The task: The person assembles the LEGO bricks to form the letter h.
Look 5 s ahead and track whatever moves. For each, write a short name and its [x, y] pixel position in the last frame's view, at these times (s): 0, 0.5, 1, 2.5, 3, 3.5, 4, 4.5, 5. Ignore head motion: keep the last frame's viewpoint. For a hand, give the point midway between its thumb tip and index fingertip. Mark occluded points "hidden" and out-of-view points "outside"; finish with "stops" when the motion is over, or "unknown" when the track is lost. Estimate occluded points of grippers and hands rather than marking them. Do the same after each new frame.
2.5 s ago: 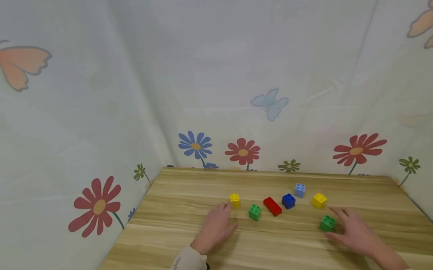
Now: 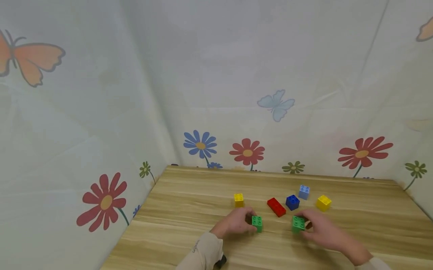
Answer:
green square brick: [298, 224] [282, 220] [274, 217] [258, 221] [258, 221] [257, 220] [258, 216] [258, 214] [258, 211]
right hand: [289, 222] [274, 219] [265, 214] [250, 217] [250, 217] [250, 218] [250, 214] [250, 213] [250, 209]

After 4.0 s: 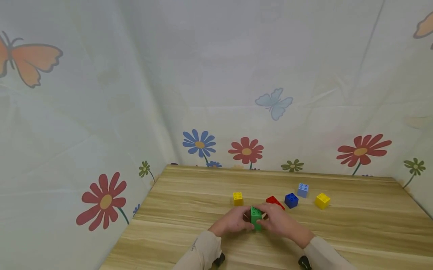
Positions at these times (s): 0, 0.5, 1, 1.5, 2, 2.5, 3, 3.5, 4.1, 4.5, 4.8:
green square brick: [257, 225] [257, 223] [257, 220] [257, 216] stops
green square brick: [256, 214] [257, 213] [256, 210] [256, 206] stops
left hand: [251, 218] [251, 217] [251, 214] [251, 210] [251, 209] [247, 209] [234, 206] [228, 200] [230, 197] [234, 195] [234, 195]
right hand: [249, 212] [248, 211] [249, 207] [249, 204] [249, 203] [254, 201] [274, 201] [285, 201] [284, 198] stops

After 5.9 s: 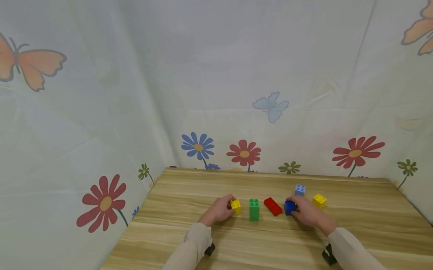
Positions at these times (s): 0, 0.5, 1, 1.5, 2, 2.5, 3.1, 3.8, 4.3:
yellow square brick: [235, 206] [234, 213] [237, 218] [239, 221] [242, 224] [246, 227] [249, 229] [251, 231] [252, 231]
dark blue square brick: [290, 207] [291, 212] [291, 214] [290, 216] [288, 216] [284, 219] [277, 220] [268, 221] [263, 220]
left hand: [232, 205] [230, 209] [232, 216] [234, 220] [238, 222] [240, 225] [244, 227] [246, 229] [248, 229]
right hand: [282, 205] [283, 208] [283, 211] [281, 213] [280, 213] [275, 216] [269, 218] [260, 219] [255, 219]

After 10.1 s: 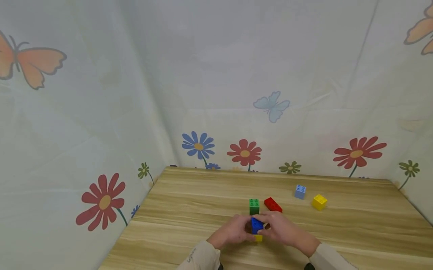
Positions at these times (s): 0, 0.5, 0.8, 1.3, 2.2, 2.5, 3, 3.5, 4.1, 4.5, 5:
right hand: [250, 222] [249, 223] [249, 223] [249, 223] [258, 220] [268, 214] [269, 206] [265, 204] [266, 203] [268, 205] [270, 209]

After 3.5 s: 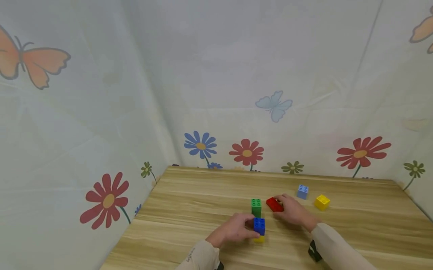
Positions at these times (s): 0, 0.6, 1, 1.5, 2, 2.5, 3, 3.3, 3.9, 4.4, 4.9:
red rectangular brick: [275, 205] [274, 204] [277, 206] [280, 210] [282, 214] [279, 220] [277, 223] [274, 224] [270, 224] stops
right hand: [267, 204] [268, 203] [271, 204] [272, 209] [273, 212] [269, 218] [267, 220] [263, 222] [259, 222] [257, 223] [256, 223]

